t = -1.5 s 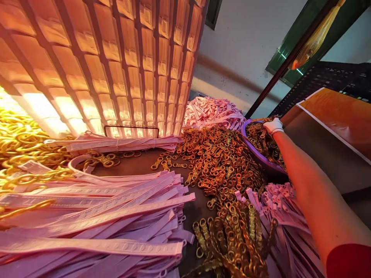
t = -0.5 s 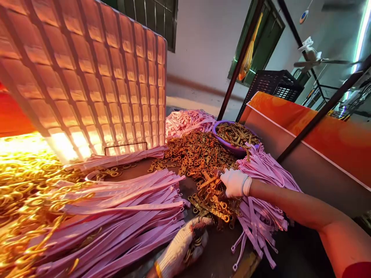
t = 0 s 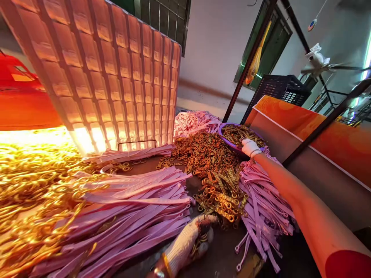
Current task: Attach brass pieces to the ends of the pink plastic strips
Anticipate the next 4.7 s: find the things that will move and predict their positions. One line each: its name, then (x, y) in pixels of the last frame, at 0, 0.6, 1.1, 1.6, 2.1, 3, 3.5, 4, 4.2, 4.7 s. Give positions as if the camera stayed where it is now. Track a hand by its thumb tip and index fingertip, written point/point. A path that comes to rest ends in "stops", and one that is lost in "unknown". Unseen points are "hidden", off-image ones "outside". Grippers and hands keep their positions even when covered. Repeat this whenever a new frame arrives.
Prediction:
bunch of brass rings: (201, 239) outside outside outside outside outside outside outside outside outside
flat brass link: hidden hidden (193, 264) (173, 277) (177, 263) (188, 257) (177, 270) (178, 267) outside outside
left hand: (212, 219)/(215, 222) (174, 253)/(185, 243) outside/(169, 264) outside/(183, 269) outside outside outside outside outside outside

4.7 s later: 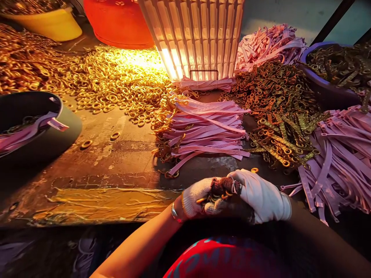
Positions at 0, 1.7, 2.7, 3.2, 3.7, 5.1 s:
pink plastic strip: hidden (209, 133) (212, 152) (216, 182) hidden (228, 185)
flat brass link: (227, 189) hidden (229, 187) (256, 183) hidden (272, 182)
left hand: (230, 186)/(225, 195) (233, 160)/(230, 168) (227, 190)/(226, 199) (196, 188)/(201, 184) unknown

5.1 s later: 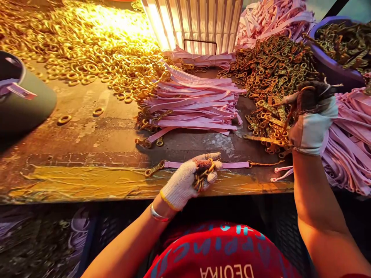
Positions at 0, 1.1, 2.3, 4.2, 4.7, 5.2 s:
bunch of brass rings: (202, 176) (205, 187) hidden hidden hidden (196, 172)
pink plastic strip: hidden (190, 125) hidden (196, 136) (209, 162) (173, 155)
flat brass link: (268, 141) (223, 165) (237, 153) (224, 162) (250, 163) hidden
left hand: (212, 164)/(218, 156) (222, 162)/(216, 171) unknown
right hand: (298, 95)/(293, 94) (225, 169)/(225, 172) (242, 165)/(230, 154) (231, 168)/(231, 166) (240, 169)/(246, 157) (252, 142)/(250, 140)

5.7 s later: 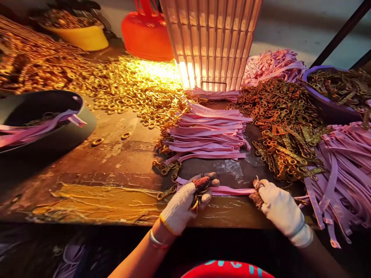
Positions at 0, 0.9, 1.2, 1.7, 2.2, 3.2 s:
bunch of brass rings: (198, 198) (214, 214) (214, 213) (209, 206) (215, 184) (207, 210)
pink plastic strip: (206, 156) (206, 156) (206, 156) (206, 156) (206, 156) (199, 162)
flat brass link: (257, 188) (238, 185) (232, 187) (234, 187) (243, 162) (233, 183)
left hand: (207, 177)/(212, 174) (232, 187)/(231, 197) (230, 183)/(225, 194) (236, 187)/(228, 193) (226, 163)/(228, 170) (226, 180)/(226, 187)
right hand: (259, 193)/(257, 190) (241, 196)/(232, 177) (235, 197)/(236, 199) (239, 194)/(239, 196) (246, 171)/(244, 172) unknown

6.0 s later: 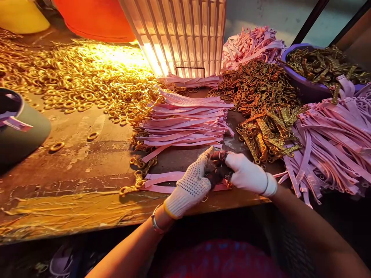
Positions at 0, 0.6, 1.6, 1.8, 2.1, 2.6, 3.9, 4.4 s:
bunch of brass rings: hidden (199, 195) (194, 196) (193, 196) (191, 196) hidden hidden (202, 164)
pink plastic strip: hidden hidden (176, 140) (182, 136) (178, 145) (178, 145) (185, 169) (169, 173)
flat brass link: (218, 159) (216, 166) (231, 159) (230, 153) (216, 162) (215, 166) (232, 171) (251, 180)
right hand: (220, 167)/(209, 160) (224, 173)/(222, 170) (232, 170)/(227, 166) (233, 170)/(221, 155) (223, 174)/(216, 169) (224, 174)/(215, 165) (235, 178)/(233, 176) (250, 129)/(247, 130)

